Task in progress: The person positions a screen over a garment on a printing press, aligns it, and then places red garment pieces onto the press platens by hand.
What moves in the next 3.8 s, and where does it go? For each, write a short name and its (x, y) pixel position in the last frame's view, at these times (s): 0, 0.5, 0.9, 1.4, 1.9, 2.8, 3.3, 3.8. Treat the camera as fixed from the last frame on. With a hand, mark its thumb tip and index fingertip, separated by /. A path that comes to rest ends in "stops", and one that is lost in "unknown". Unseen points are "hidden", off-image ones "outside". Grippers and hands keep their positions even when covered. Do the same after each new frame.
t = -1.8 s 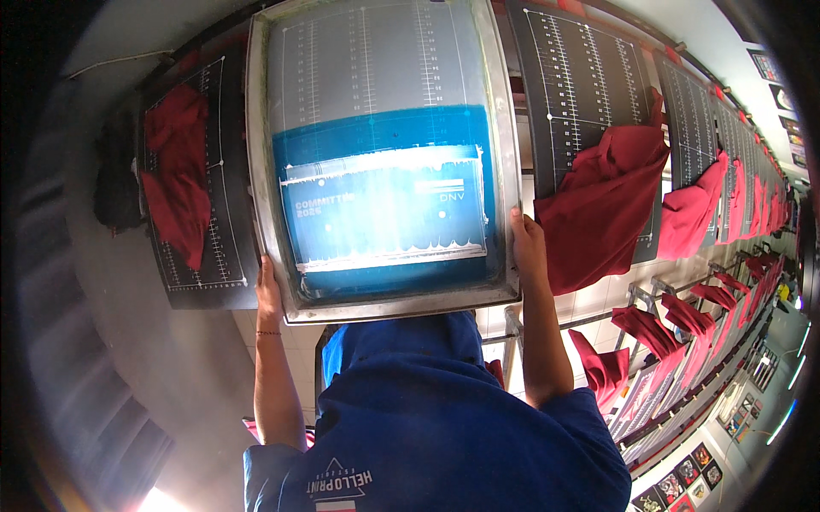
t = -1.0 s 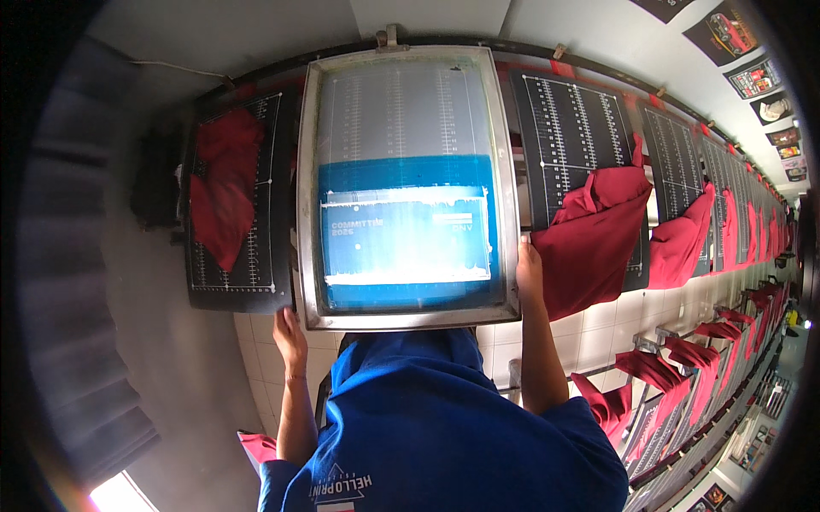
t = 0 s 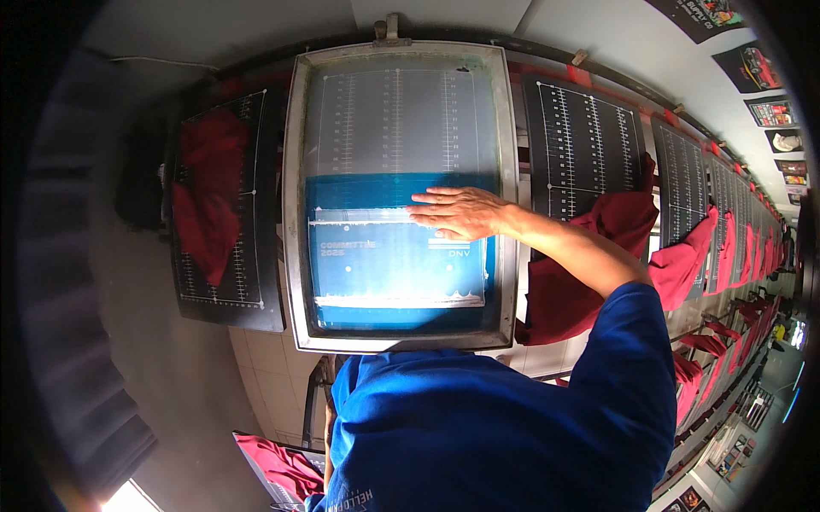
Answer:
red shirt panel: (209, 195) (209, 195) (209, 195) (202, 201) (159, 197) (103, 259) (75, 223) (87, 238)
left hand: (323, 381)/(332, 387) (317, 377)/(325, 382) (251, 335)/(255, 334) (217, 259)/(207, 260) (159, 243)/(163, 242) unknown
right hand: (436, 236)/(412, 218) (413, 288)/(399, 271) (380, 337)/(375, 330) (291, 316)/(291, 307) (172, 269)/(166, 251) (51, 276)/(41, 260) unknown

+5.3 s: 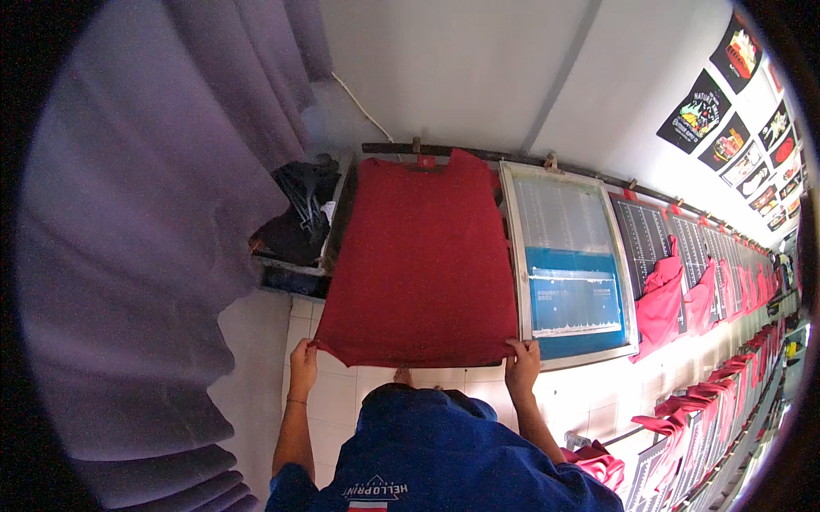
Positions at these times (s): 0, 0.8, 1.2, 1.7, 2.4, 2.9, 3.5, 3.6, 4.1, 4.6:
red shirt panel: (420, 266) (427, 293) (422, 304) (429, 307) (429, 307) (424, 310) (424, 309) (424, 308) (421, 299) (422, 296)
left hand: (312, 344)/(314, 344) (341, 341)/(360, 346) (328, 379)/(336, 380) (316, 345)/(317, 341) (366, 239)/(357, 224) (369, 243)/(372, 234) (379, 242)/(376, 237) (379, 242)/(375, 237) (372, 227)/(367, 226) (374, 223)/(369, 220)
right hand: (514, 356)/(511, 343) (507, 352)/(489, 347) (513, 397)/(507, 392) (490, 403)/(494, 403) (467, 334)/(467, 335) (483, 270)/(486, 256) (478, 249)/(480, 243) (478, 249)/(481, 245) (480, 236)/(483, 236) (475, 231)/(479, 231)

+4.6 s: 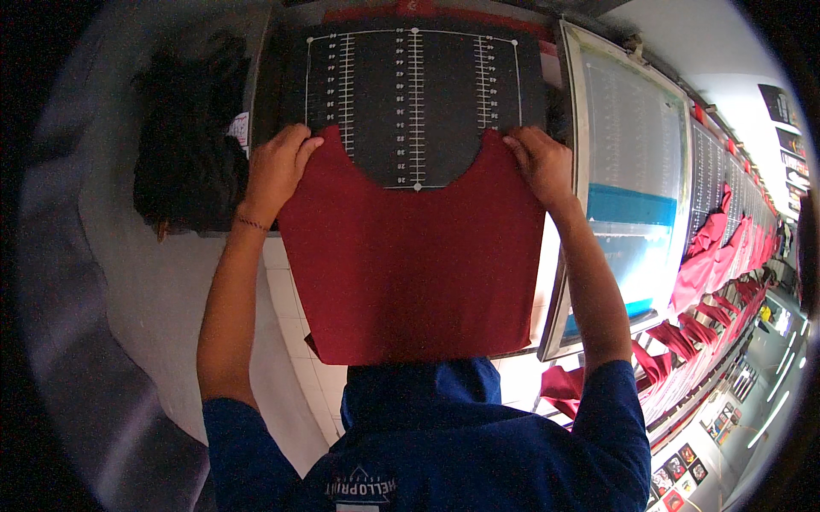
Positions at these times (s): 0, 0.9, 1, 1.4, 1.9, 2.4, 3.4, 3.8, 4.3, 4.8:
metal-framed printing screen with blue stencil: (628, 198) (628, 198) (628, 198) (628, 198) (628, 198) (628, 198) (628, 198) (628, 198) (626, 209) (599, 220)
red shirt panel: (415, 265) (416, 256) (416, 255) (418, 256) (411, 269) (402, 286) (445, 281) (434, 289) stops
left hand: (317, 139)/(306, 133) (304, 309)/(328, 300) (304, 315)/(324, 306) (302, 316)/(320, 307) (299, 317)/(317, 308) (291, 345)/(291, 340) (430, 208)/(401, 169) (532, 344)/(537, 310) (547, 288)/(525, 274) (454, 314)/(440, 299)
right hand: (508, 141)/(515, 139) (515, 325)/(503, 317) (509, 331)/(504, 321) (520, 331)/(515, 322) (424, 258)/(443, 208) (298, 196)/(293, 143) (462, 369)/(460, 333) (595, 302)/(597, 284) (671, 257)/(658, 259) (654, 287)/(638, 284)

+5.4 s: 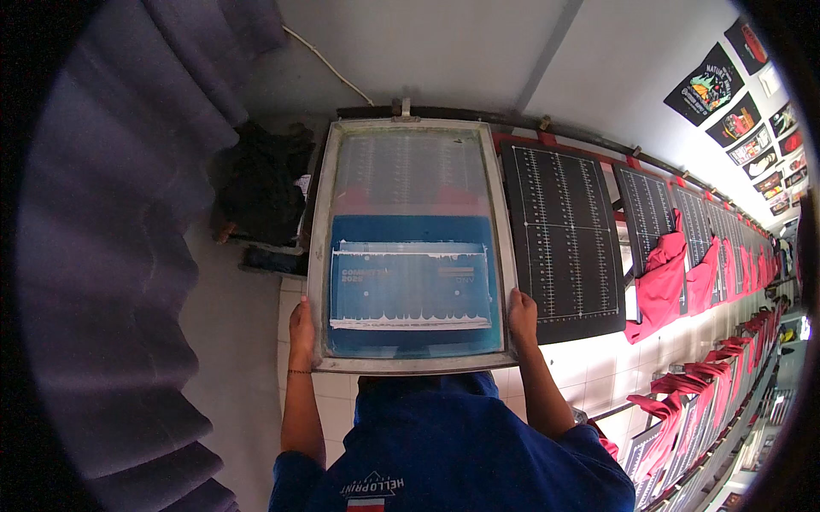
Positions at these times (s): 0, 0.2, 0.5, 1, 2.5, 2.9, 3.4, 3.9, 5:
left hand: (303, 296)/(310, 300) (297, 293)/(303, 297) (301, 295)/(308, 297) (306, 295)/(312, 300) (293, 290)/(298, 290) (284, 294)/(283, 295) (282, 294)/(282, 295) (283, 293)/(284, 295) (287, 298)/(289, 301)
right hand: (518, 290)/(512, 296) (513, 288)/(507, 293) (509, 287)/(505, 294) (502, 289)/(497, 294) (504, 307)/(502, 307) (506, 306)/(504, 307) (507, 306)/(506, 307) (509, 303)/(507, 305) (513, 307)/(513, 311)

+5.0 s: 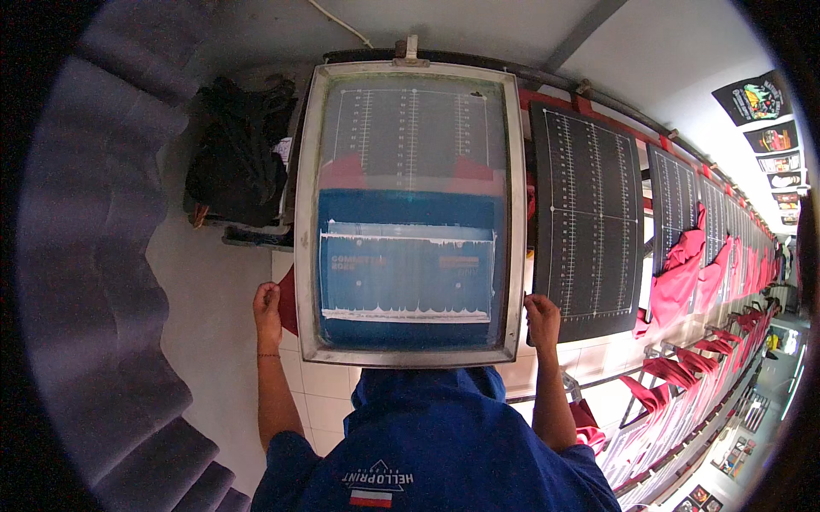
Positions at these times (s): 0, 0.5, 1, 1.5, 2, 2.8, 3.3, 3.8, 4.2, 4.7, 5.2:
metal-framed printing screen with blue stencil: (410, 211) (412, 212) (560, 241) (446, 202) (402, 189) stops
red shirt panel: (409, 253) (472, 330) stops
red shirt panel: (675, 282) (675, 282) (675, 282) (675, 282) (675, 282) (681, 286) (708, 324) (771, 231) (704, 206) (735, 292) (594, 241)
left hand: (276, 287)/(278, 288) (291, 294)/(297, 295) (435, 321)/(426, 310) (318, 282)/(320, 277) (283, 275)/(287, 268) (655, 302)/(653, 293) (741, 320)/(750, 306) unknown
right hand: (528, 299)/(526, 302) (520, 293)/(515, 296) (621, 351)/(610, 347) (551, 301)/(540, 304) (514, 275)/(511, 271) (657, 321)/(658, 319) (730, 314)/(735, 299) unknown

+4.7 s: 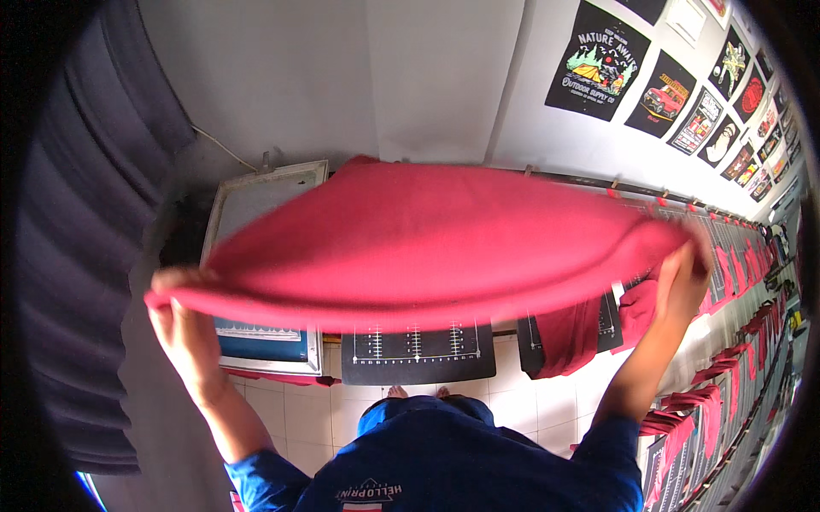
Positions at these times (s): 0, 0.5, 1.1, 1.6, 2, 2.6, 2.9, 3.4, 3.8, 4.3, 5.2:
red shirt panel: (423, 243) (417, 293) (418, 316) (423, 345) (417, 335) (417, 337) (418, 336) (419, 335) (420, 331) (422, 336) (415, 332)
left hand: (181, 283)/(196, 276) (324, 389)/(323, 387) (335, 385)/(345, 384) (339, 422)/(340, 425) (353, 399)/(350, 401) (374, 246)/(370, 245) (373, 245)/(368, 244) (374, 243)/(369, 241) (360, 264)/(345, 250) (335, 364)/(354, 363) (406, 384)/(384, 364)
right hand: (685, 241)/(682, 221) (527, 373)/(523, 365) (509, 379)/(498, 383) (508, 421)/(507, 424) (504, 360)/(506, 357) (459, 245)/(462, 243) (458, 242)/(461, 242) (456, 239)/(459, 239) (484, 245)/(497, 239) (427, 306)/(430, 278) (439, 307)/(431, 278)

